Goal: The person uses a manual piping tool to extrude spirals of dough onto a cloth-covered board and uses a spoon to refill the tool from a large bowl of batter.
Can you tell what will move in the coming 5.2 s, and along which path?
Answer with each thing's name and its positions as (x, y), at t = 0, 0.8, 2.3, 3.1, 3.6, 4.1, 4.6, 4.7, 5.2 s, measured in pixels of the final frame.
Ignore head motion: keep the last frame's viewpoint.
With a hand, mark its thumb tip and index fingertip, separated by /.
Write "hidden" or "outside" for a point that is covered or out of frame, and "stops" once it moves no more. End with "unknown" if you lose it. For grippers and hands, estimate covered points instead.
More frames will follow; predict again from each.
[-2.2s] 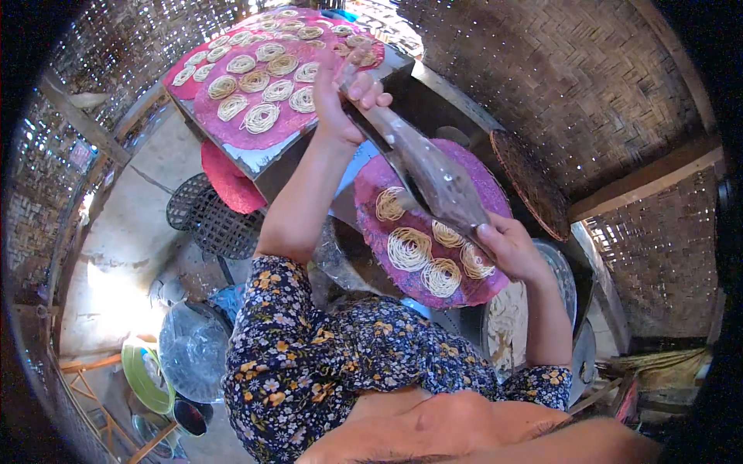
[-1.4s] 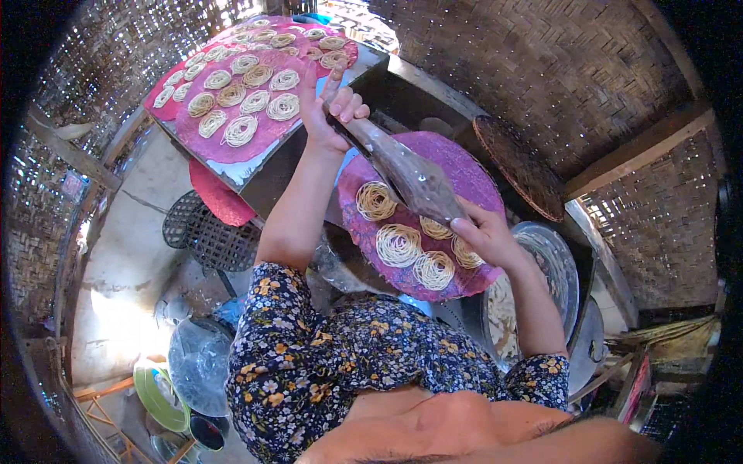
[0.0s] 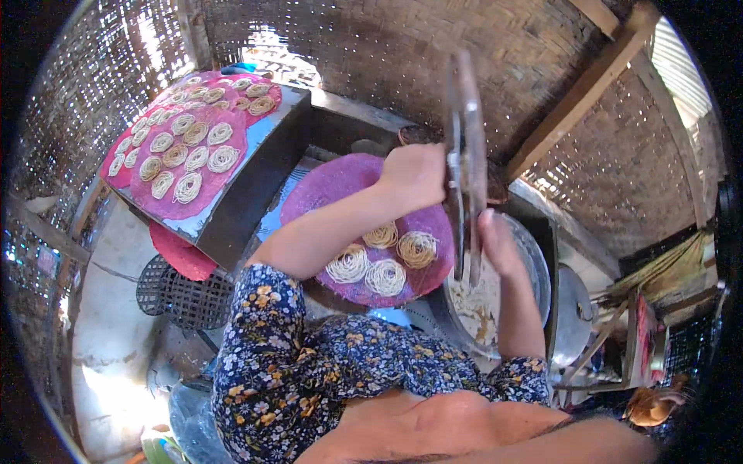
wooden press half with metal barrel: (454, 180) (403, 186) (180, 261) (197, 250) (192, 250) (199, 227) (183, 236) (186, 231) (220, 208)
wooden press half with plunger: (472, 168) (560, 312) (276, 221) (303, 231) (284, 232) (296, 211) (267, 225) (272, 232) (309, 238)
dough spiral: (417, 248) (417, 248) hidden (414, 227) (462, 230) hidden hidden hidden hidden
left hand: (434, 180)/(429, 165) (423, 204)/(426, 191) (185, 253)/(179, 225) (201, 248)/(200, 219) (192, 249)/(192, 222) (204, 222)/(209, 197) (183, 237)/(187, 210) (187, 232)/(194, 205) (215, 220)/(232, 189)
right hand: (474, 208)/(467, 214) (600, 296)/(621, 281) (406, 253)/(400, 231) (413, 232)/(413, 207) (463, 232)/(477, 207) (416, 230)/(425, 204) (478, 248)/(493, 229) (480, 272)/(488, 255) (516, 332)/(517, 332)

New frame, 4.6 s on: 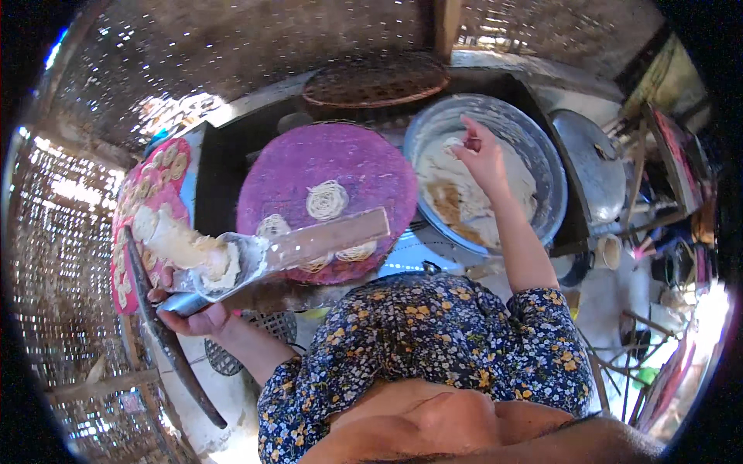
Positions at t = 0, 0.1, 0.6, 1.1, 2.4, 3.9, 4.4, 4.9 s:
wooden press half with metal barrel: (160, 319) (160, 314) (161, 286) (163, 293) (442, 155) (428, 136) (410, 127) (425, 122)
wooden press half with plunger: (217, 264) (226, 266) (251, 253) (263, 263) (413, 212) (418, 187) (409, 183) (440, 180)
long-handled dough spoon: (525, 223) (526, 222) (530, 217) (517, 226) (545, 127) (520, 123) (505, 132) (469, 151)
left hand: (161, 319)/(151, 299) (162, 314)/(153, 292) (163, 298)/(160, 266) (170, 313)/(165, 270) (449, 163)/(444, 133) (425, 144)/(417, 131) (418, 134)/(411, 114) (423, 133)/(424, 112)
right hand: (453, 149)/(458, 121) (474, 172)/(473, 150) (548, 219)/(549, 218) (525, 231)/(528, 229) (538, 135)/(527, 108) (544, 124)/(551, 111) (528, 132)/(536, 121) (486, 159)/(490, 153)

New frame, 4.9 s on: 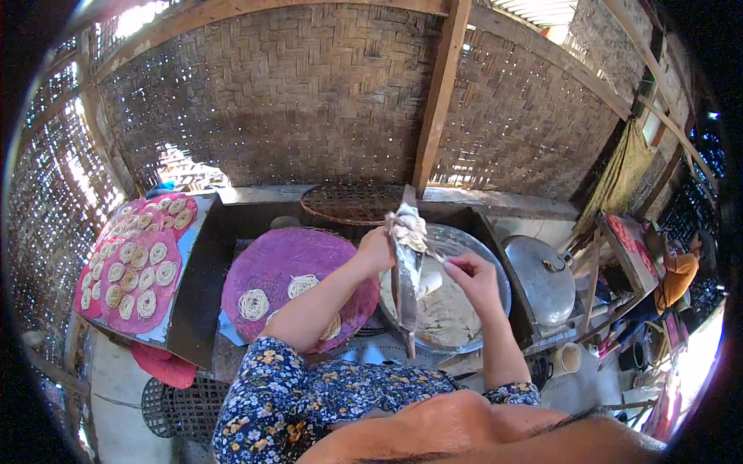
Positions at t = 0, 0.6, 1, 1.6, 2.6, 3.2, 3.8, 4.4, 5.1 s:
wooden press half with metal barrel: (406, 241) (396, 236) (396, 237) (329, 212) (360, 273) (357, 281) (394, 298) (359, 290) (348, 265)
wooden press half with plunger: (412, 288) (407, 286) (406, 286) (405, 285) (420, 274) (393, 278) (433, 238) (389, 267) (368, 244)
long-handled dough spoon: (439, 256) (439, 273) (438, 274) (464, 336) stops
left hand: (404, 250)/(407, 234) (397, 243)/(397, 235) (397, 243)/(398, 235) (348, 238)/(358, 212) (360, 293)/(356, 279) (370, 302)/(367, 278) (317, 202)/(336, 120) (282, 200)/(302, 199) (255, 175)/(259, 187)
right hand: (450, 268)/(453, 265) (449, 279)/(458, 273) (447, 282)/(454, 275) (448, 283)/(386, 287) (402, 322)/(432, 263) (388, 318)/(403, 248) (474, 299)/(419, 304) (457, 304)/(436, 305) (462, 307)/(447, 281)

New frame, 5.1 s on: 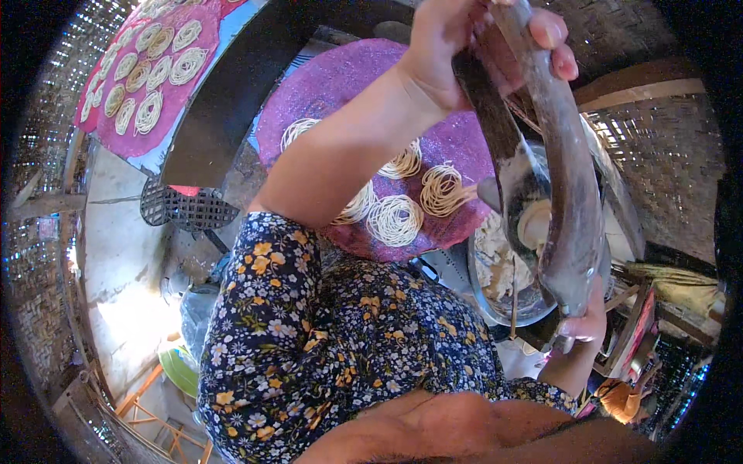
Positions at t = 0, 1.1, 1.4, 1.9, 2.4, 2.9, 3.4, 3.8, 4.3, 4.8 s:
wooden press half with metal barrel: (520, 209) (496, 196) (532, 194) (574, 199) (551, 214) (544, 217) (517, 217) (486, 205) (494, 248) (464, 183)
wooden press half with plunger: (571, 215) (536, 221) (566, 217) (604, 220) (583, 232) (573, 234) (552, 230) (531, 215) (568, 256) (500, 172)
round board covered in purple cloth: (375, 148) (375, 148) (375, 148) (375, 148) (393, 144) (382, 152) (378, 130) (384, 142) stops
left hand: outside (479, 179)/(477, 181) (451, 180)/(458, 147) (259, 181)/(252, 164) (295, 182)/(285, 157) (283, 150)/(275, 106) (294, 50)/(302, 51) outside outside/(594, 16) outside/(436, 22)
right hand: (563, 336)/(561, 266) (536, 319)/(531, 261) (552, 307)/(541, 251) (582, 294)/(566, 240) (561, 302)/(551, 248) (555, 298)/(539, 255) (535, 307)/(516, 267) (521, 309)/(500, 257) (554, 306)/(509, 259) (525, 238)/(493, 230)

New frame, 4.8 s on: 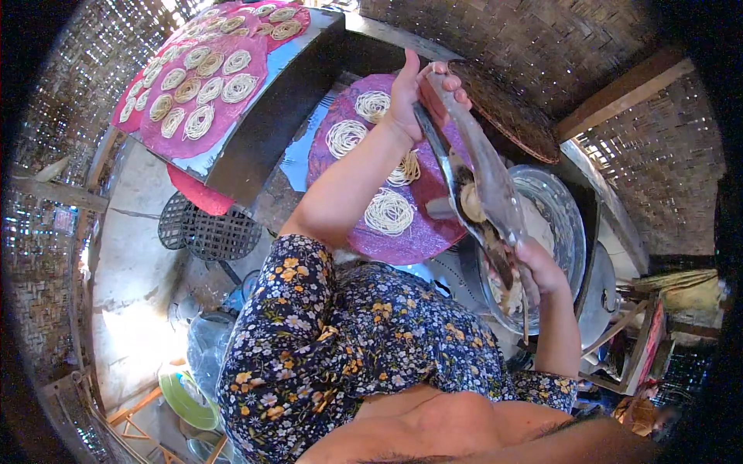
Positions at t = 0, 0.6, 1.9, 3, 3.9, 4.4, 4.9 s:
wooden press half with metal barrel: (464, 203) (478, 197) (487, 171) (457, 140) (464, 145) (484, 136) (332, 170)
wooden press half with plunger: (493, 191) (514, 204) (520, 177) (487, 138) (490, 149) (504, 134) (343, 153)
left hand: (405, 51)/(437, 71) (388, 30)/(431, 58) (423, 8)/(496, 24) (401, 18)/(420, 8) (418, 34)/(439, 27) (423, 33)/(462, 47) (387, 144)/(377, 119)
right hand: (521, 248)/(494, 249) (539, 279)/(522, 249) (534, 249)/(513, 223) (519, 185)/(509, 192) (513, 198)/(510, 175) (522, 194)/(514, 180) (497, 182)/(502, 173)

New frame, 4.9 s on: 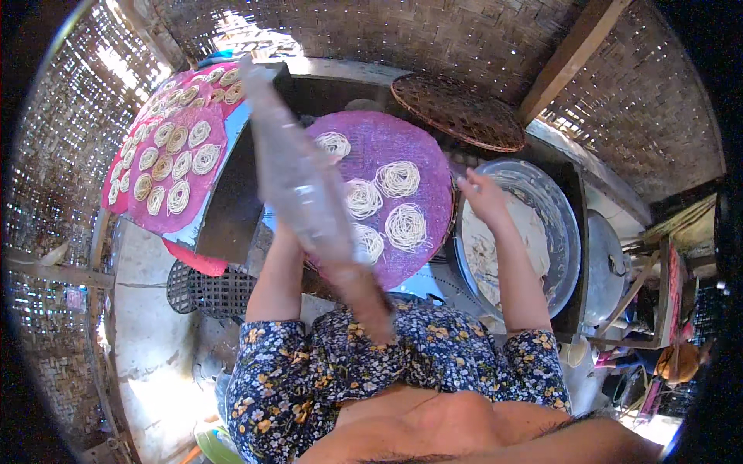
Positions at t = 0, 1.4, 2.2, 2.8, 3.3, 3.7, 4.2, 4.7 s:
wooden press half with metal barrel: (296, 215) (445, 194) (548, 210) (517, 199) (372, 141) (171, 264) (160, 312) (161, 307)
wooden press half with plunger: (302, 197) (476, 188) (600, 222) (597, 294) (516, 183) (273, 213) (227, 246) (234, 242)
dough spiral: (398, 179) (398, 179) (398, 179) (398, 179) (398, 179) (398, 227) (407, 212) (399, 203)
left hand: (338, 180)/(324, 160) (416, 132)/(440, 115) (518, 205)/(518, 198) (497, 207)/(504, 184) (420, 180)/(442, 131) (182, 269)/(172, 231) (163, 306)/(153, 285) (168, 299)/(156, 276)
right hand: (460, 183)/(464, 173) (502, 227)/(461, 246) (580, 222)/(621, 183) (641, 289)/(660, 282) (524, 241)/(527, 213) (408, 252)/(408, 223) (414, 207)/(416, 199) (402, 207)/(407, 194)

